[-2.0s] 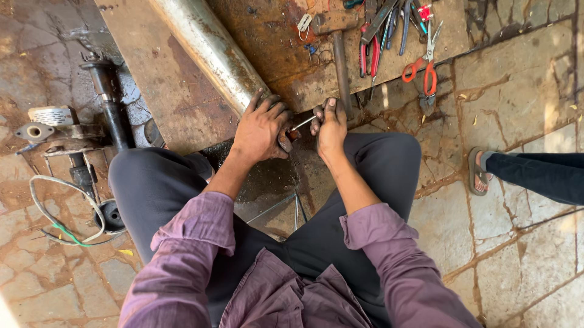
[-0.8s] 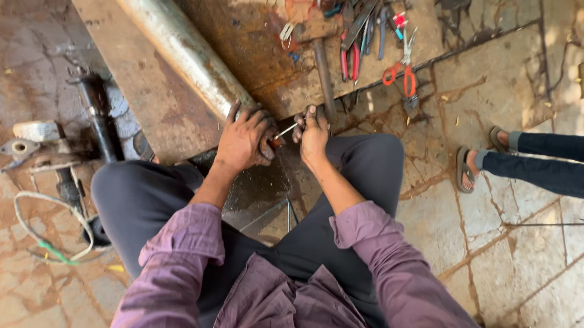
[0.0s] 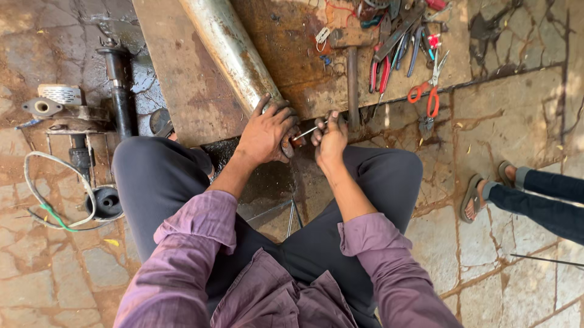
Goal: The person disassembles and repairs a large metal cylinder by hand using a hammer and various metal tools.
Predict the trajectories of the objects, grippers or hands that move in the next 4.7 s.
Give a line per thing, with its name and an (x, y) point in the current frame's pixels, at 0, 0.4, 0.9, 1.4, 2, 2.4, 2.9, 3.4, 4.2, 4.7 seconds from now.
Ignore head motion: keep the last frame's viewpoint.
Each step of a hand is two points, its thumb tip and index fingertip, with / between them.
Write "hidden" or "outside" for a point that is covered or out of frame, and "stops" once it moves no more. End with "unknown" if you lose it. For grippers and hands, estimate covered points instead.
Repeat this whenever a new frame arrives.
small silver wrench: (313, 129) (315, 128) (317, 127) (312, 143) (315, 134) (316, 130) (316, 137) (317, 132) (320, 127) (307, 133)
right hand: (339, 110)/(328, 117) (315, 135)/(312, 137) (345, 112)/(334, 119) (317, 134)/(312, 137) (309, 138)/(303, 140) (341, 114)/(329, 119) (322, 132)/(318, 133) (329, 122)/(324, 120) (334, 116)/(324, 122) (310, 128)/(303, 133)

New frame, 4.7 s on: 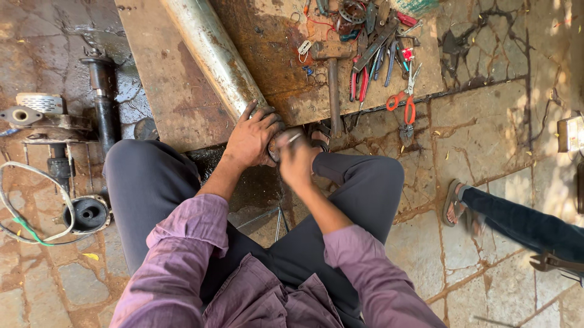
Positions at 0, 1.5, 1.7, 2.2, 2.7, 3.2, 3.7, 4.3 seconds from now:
large steel cylinder with rusty end: (222, 64) (219, 61) (221, 64) (218, 58) (216, 57) (222, 68) (228, 77) (229, 76)
small silver wrench: (292, 138) (300, 138) (300, 133) (306, 134) (292, 140) (302, 132) (306, 133) (307, 135)
right hand: (295, 134)/(288, 139) (292, 133)/(287, 141) (302, 123)/(294, 132) (300, 130)/(291, 136) (294, 131)/(289, 137) (306, 126)/(297, 133) (305, 127)/(292, 135) (312, 127)/(302, 134)

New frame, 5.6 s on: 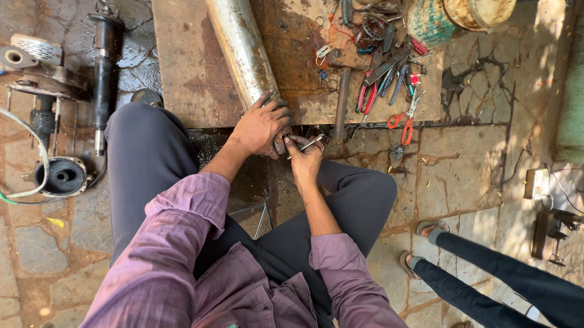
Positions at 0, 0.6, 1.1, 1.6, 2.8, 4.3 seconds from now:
large steel cylinder with rusty end: (245, 60) (243, 53) (238, 43) (239, 39) (258, 70) (268, 70)
small silver wrench: (307, 146) (312, 143) (317, 139) outside (367, 144) hidden
rusty heavy hammer: (344, 86) (344, 86) (344, 86) (344, 86) (344, 86) (349, 138)
left hand: (272, 158)/(286, 118) (274, 159)/(287, 118) (274, 157)/(286, 116) (276, 126)/(289, 111) (273, 147)/(249, 137) (285, 135)/(288, 144)
right hand: (287, 140)/(288, 138) (286, 139)/(288, 136) (296, 136)/(297, 136) outside/(355, 0) (366, 133)/(369, 130) (357, 134)/(344, 146)

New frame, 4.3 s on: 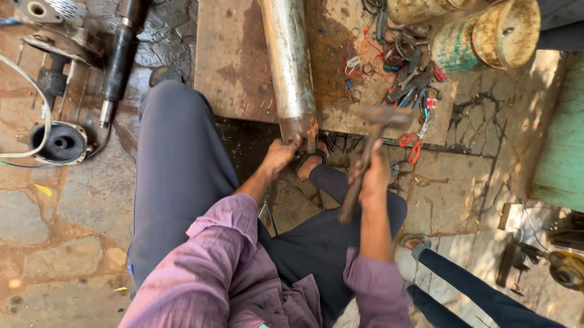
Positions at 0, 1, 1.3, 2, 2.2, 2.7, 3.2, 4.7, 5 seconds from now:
large steel cylinder with rusty end: (290, 69) (273, 74) (272, 68) (275, 62) (277, 71) (277, 65) (274, 68) (302, 80) (297, 78)
rusty heavy hammer: (371, 148) (353, 177) (338, 177) (332, 183) (345, 179) (341, 179) (322, 184) (352, 174) (340, 182)
left hand: (301, 137)/(301, 146) (280, 133)/(289, 135) (280, 132)/(291, 133) (278, 134)/(289, 135) (276, 134)/(290, 138) (277, 133)/(290, 132) (277, 133)/(292, 133) (291, 132)/(304, 130) (288, 138)/(304, 132)
right hand: (379, 145)/(362, 155) (348, 180)/(337, 178) (334, 182)/(327, 186) (332, 180)/(322, 192) (342, 181)/(331, 185) (336, 180)/(327, 188) (322, 174)/(321, 180) (346, 176)/(336, 182) (343, 180)/(328, 190)

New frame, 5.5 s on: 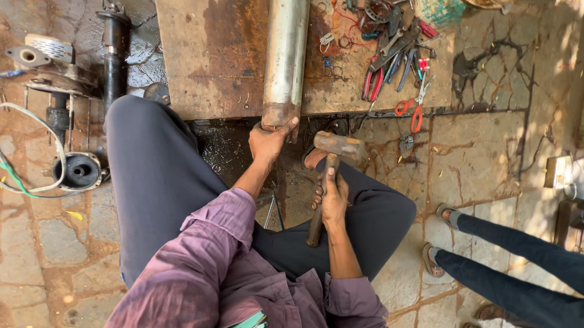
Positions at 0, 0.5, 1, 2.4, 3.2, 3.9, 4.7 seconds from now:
rusty heavy hammer: (330, 171) (324, 166) (319, 166) (322, 163) (308, 165) (322, 171) (324, 152)
left hand: (293, 123)/(277, 127) (292, 122)/(287, 122) (279, 117)/(283, 119) (263, 119)/(280, 122) (259, 120)/(279, 123) (256, 123)/(278, 124) (266, 121)/(267, 127)
right hand: (332, 169)/(320, 181) (325, 164)/(317, 174) (321, 159)/(312, 173) (317, 164)/(314, 168) (305, 167)/(306, 171) (314, 170)/(310, 176) (335, 133)/(321, 145)

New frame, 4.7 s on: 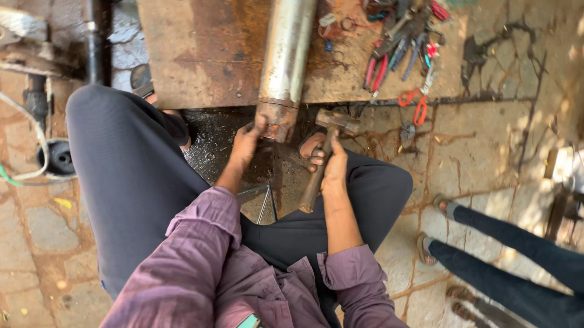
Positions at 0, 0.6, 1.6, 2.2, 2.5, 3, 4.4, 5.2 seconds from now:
large steel cylinder with rusty end: (286, 60) (285, 49) (286, 57) (288, 48) (288, 56) (290, 54) (288, 50) (253, 46)
rusty heavy hammer: (325, 151) (330, 149) (326, 165) (320, 166) (346, 165) (313, 164) (330, 168) (299, 152)
left hand: (265, 118)/(265, 123) (279, 136)/(269, 130) (277, 132)/(276, 125) (272, 132)/(289, 118) (272, 129)/(287, 118) (275, 128)/(287, 115) (295, 127)/(276, 127) (232, 115)/(268, 106)
right hand: (338, 133)/(323, 144) (342, 135)/(323, 147) (323, 169)/(317, 173) (317, 176)/(312, 177) (334, 180)/(330, 170) (300, 165)/(306, 162) (333, 164)/(321, 173) (293, 158)/(292, 166)

